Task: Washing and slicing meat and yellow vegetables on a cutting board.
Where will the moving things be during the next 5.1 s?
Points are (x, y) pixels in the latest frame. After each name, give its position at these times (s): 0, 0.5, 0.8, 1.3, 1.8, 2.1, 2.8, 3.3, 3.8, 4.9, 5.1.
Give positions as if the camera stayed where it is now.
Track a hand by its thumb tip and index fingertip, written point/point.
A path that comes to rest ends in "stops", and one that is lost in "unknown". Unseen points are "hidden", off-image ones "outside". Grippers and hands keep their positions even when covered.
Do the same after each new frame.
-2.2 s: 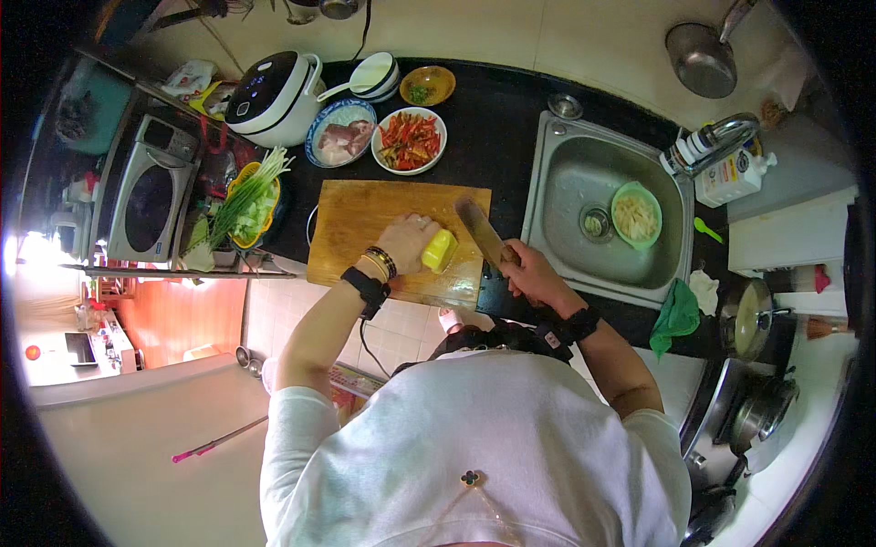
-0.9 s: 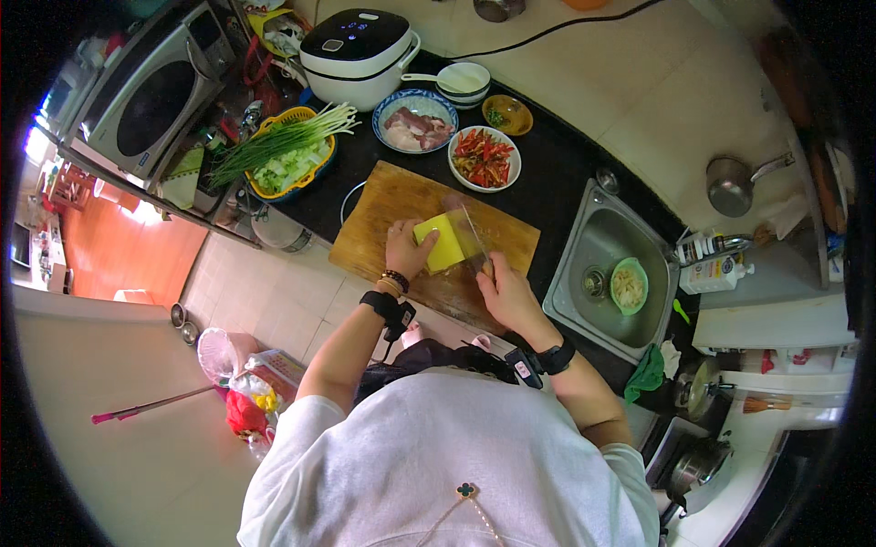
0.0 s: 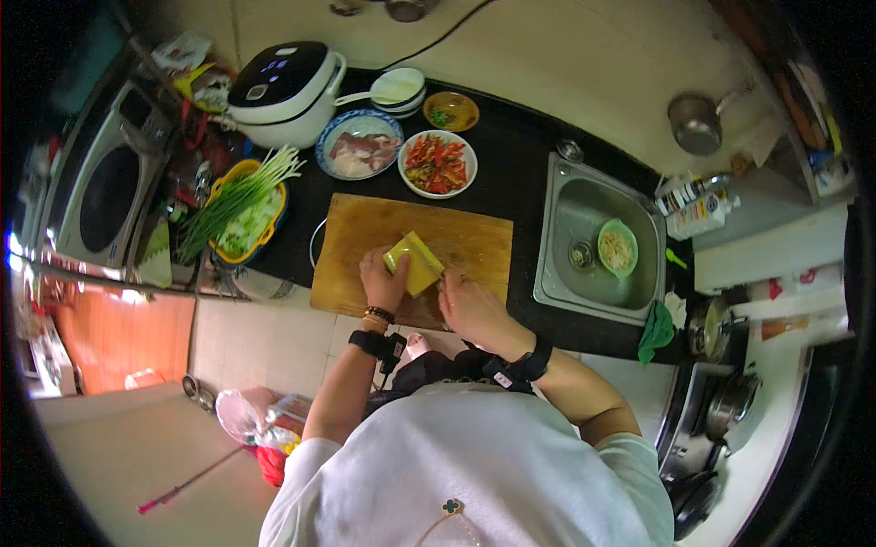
cleaver knife: (427, 258) (431, 257) (429, 253) (427, 255) (444, 239) (435, 254) (423, 260) (422, 264) (451, 241) (419, 262) (419, 261)
right hand: (445, 290)/(454, 279) (443, 287)/(445, 279) (439, 284)/(448, 277) (444, 285)/(446, 281) (458, 274)/(466, 267) (460, 289)/(468, 278) (441, 289)/(452, 282) (440, 289)/(448, 279) (463, 276)/(468, 271) (441, 293)/(451, 288) (440, 289)/(452, 287)

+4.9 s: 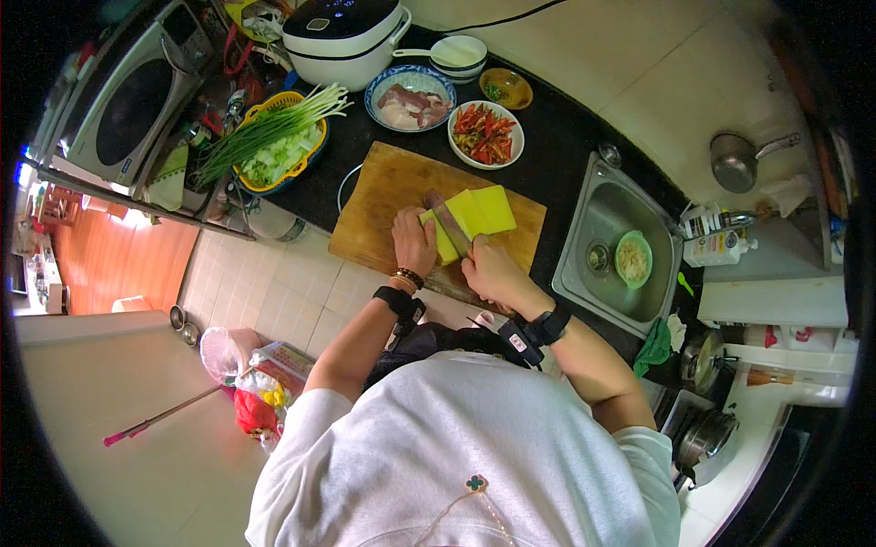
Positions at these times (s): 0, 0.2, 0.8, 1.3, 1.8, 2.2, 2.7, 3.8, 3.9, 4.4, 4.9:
cleaver knife: (450, 226) (450, 225) (445, 231) (460, 225) (460, 217) (448, 225) (478, 233) (427, 243) (422, 240) (411, 233) (421, 238)
yellow vegetable block: (442, 239) (442, 238) (439, 241) (448, 235) (444, 236) (431, 243) (399, 249) (409, 228) (408, 231) stops
left hand: (429, 220)/(422, 211) (430, 219)/(423, 210) (428, 223)/(421, 212) (427, 218)/(423, 212) (432, 229)/(423, 209) (431, 235)/(411, 226) (395, 242)/(391, 238) (370, 241)/(384, 222) (375, 244)/(390, 225) stops
right hand: (467, 260)/(477, 258) (467, 256)/(477, 257) (456, 262)/(467, 257) (469, 264)/(471, 257) (470, 258)/(468, 245) (464, 266)/(461, 251) (490, 271)/(487, 253) (447, 281)/(457, 272) (441, 275)/(452, 266) (434, 265)/(445, 255) (435, 270)/(449, 264)

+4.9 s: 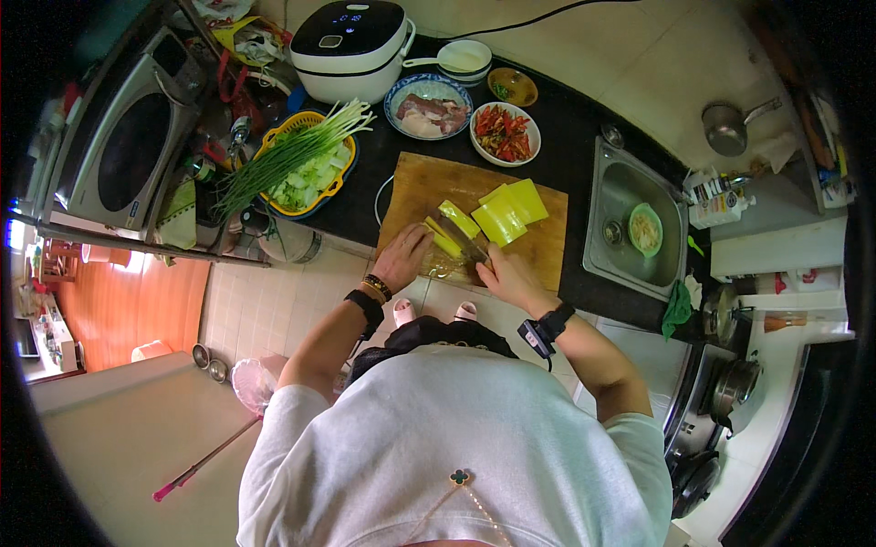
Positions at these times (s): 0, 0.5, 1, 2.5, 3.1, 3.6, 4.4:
cleaver knife: (463, 239) (460, 231) (455, 229) (464, 229) (467, 216) (470, 221) (526, 207)
yellow vegetable block: (445, 239) (452, 240) (453, 241) (456, 237) (461, 231) (462, 233) (467, 235)
left hand: (418, 252)/(429, 233) (434, 251)/(439, 228) (435, 253)/(439, 230) (442, 253)/(443, 225) (449, 249)/(450, 219) (448, 251)/(450, 220) (479, 172)/(489, 180)
right hand: (481, 267)/(493, 259) (483, 257)/(491, 250) (478, 257)/(488, 251) (487, 260)/(498, 253) (491, 245)/(502, 239) (491, 253)/(500, 247) (531, 246)/(531, 241)

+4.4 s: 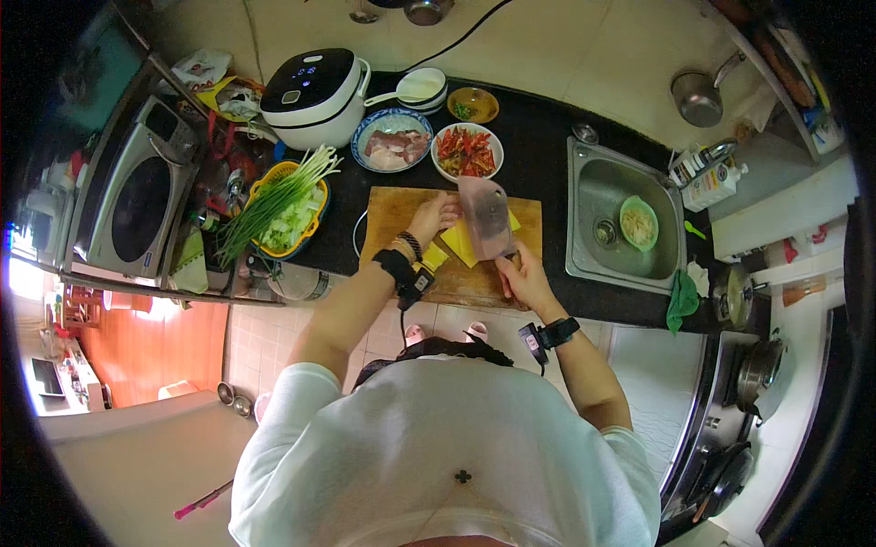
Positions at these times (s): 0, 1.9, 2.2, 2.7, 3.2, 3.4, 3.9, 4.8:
cleaver knife: (487, 220) (528, 239) (473, 254) (459, 248) (428, 247) (425, 246) (430, 248) (415, 258)
yellow vegetable block: (434, 256) (428, 261) (426, 262) (404, 253) (400, 251) (399, 251) (400, 251) (392, 254)
left hand: (445, 194)/(458, 200) (411, 275)/(436, 241) (419, 283)/(419, 254) (399, 277)/(379, 247) (405, 272)/(390, 244) stops
right hand: (498, 257)/(499, 253) (528, 276)/(532, 276) (491, 287)/(497, 277) (473, 283)/(478, 272) (445, 286)/(452, 277) (440, 283)/(448, 275) (439, 286)/(447, 279) (427, 293)/(438, 285)

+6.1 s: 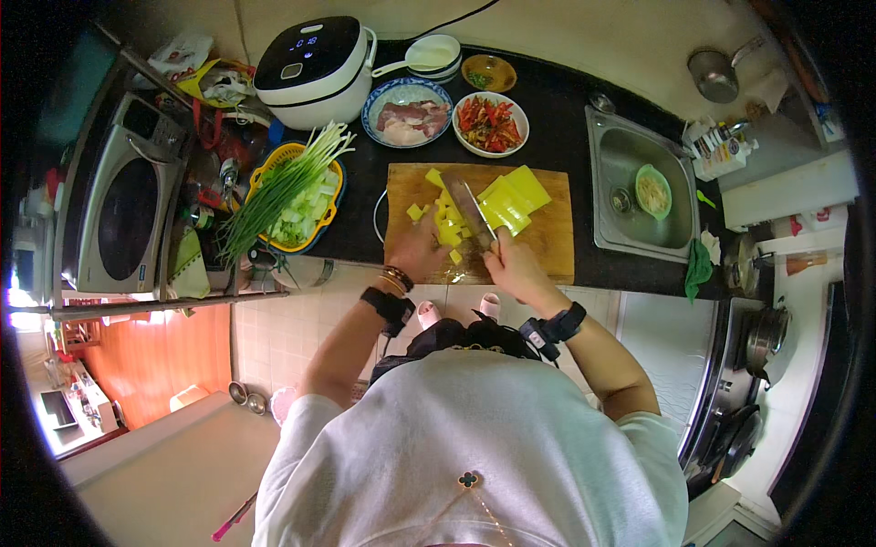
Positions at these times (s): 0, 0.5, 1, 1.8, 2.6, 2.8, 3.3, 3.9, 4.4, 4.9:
cleaver knife: (469, 209) (450, 268) (462, 268) (442, 241) (447, 256) (448, 255) (446, 253) (460, 240) (454, 235) (447, 241)
yellow vegetable block: (448, 226) (466, 216) (466, 216) (466, 216) (466, 216) (466, 216) (466, 216) (466, 216) (433, 245) (432, 243)
left hand: (443, 242)/(433, 208) (434, 183)/(451, 171) (445, 188)/(450, 176) (448, 180)/(455, 167) (456, 185)/(456, 174) (461, 190)/(448, 185) (461, 192)/(462, 186) (401, 201)/(397, 196) (424, 259)/(408, 242) (428, 254)/(419, 242)
right hand: (489, 254)/(497, 244) (489, 293)/(490, 278) (500, 290)/(500, 276) (457, 284)/(467, 269) (469, 291)/(475, 277) (472, 291)/(476, 277) (469, 293)/(475, 274) (479, 279)/(483, 265) (483, 277)/(486, 261) (472, 278)/(477, 269)

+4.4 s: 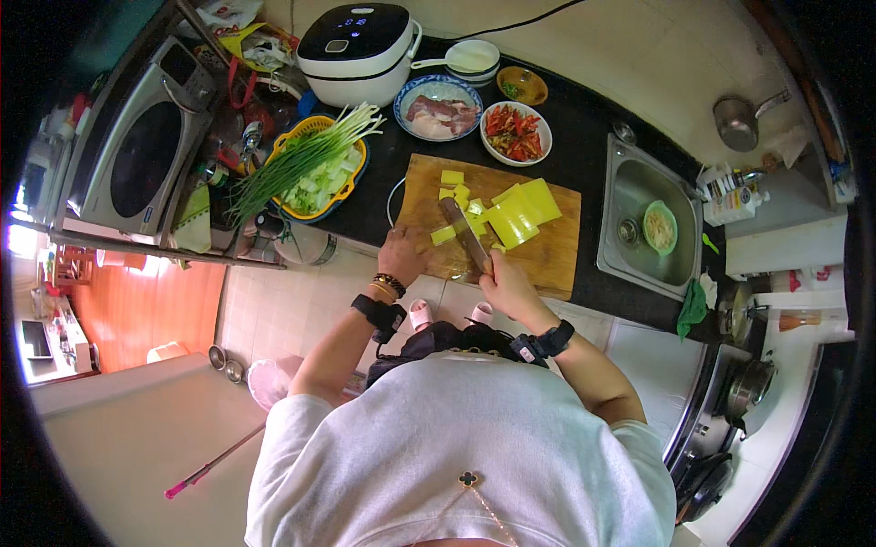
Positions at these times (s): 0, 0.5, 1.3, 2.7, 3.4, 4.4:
cleaver knife: (464, 232) (456, 237) (485, 236) (457, 242) (449, 251) (564, 255)
yellow vegetable block: (445, 234) (442, 235) (453, 228) (438, 241) (436, 240) (454, 207)
left hand: (430, 251)/(418, 232) (435, 247)/(428, 234) (426, 201)/(419, 194) (429, 257)/(415, 244) (433, 251)/(421, 243) (476, 249)/(486, 241)
right hand: (485, 277)/(490, 263) (475, 277)/(481, 269) (506, 277)/(512, 263) (484, 279)/(488, 265) (478, 284)/(482, 271) (568, 294)/(577, 282)

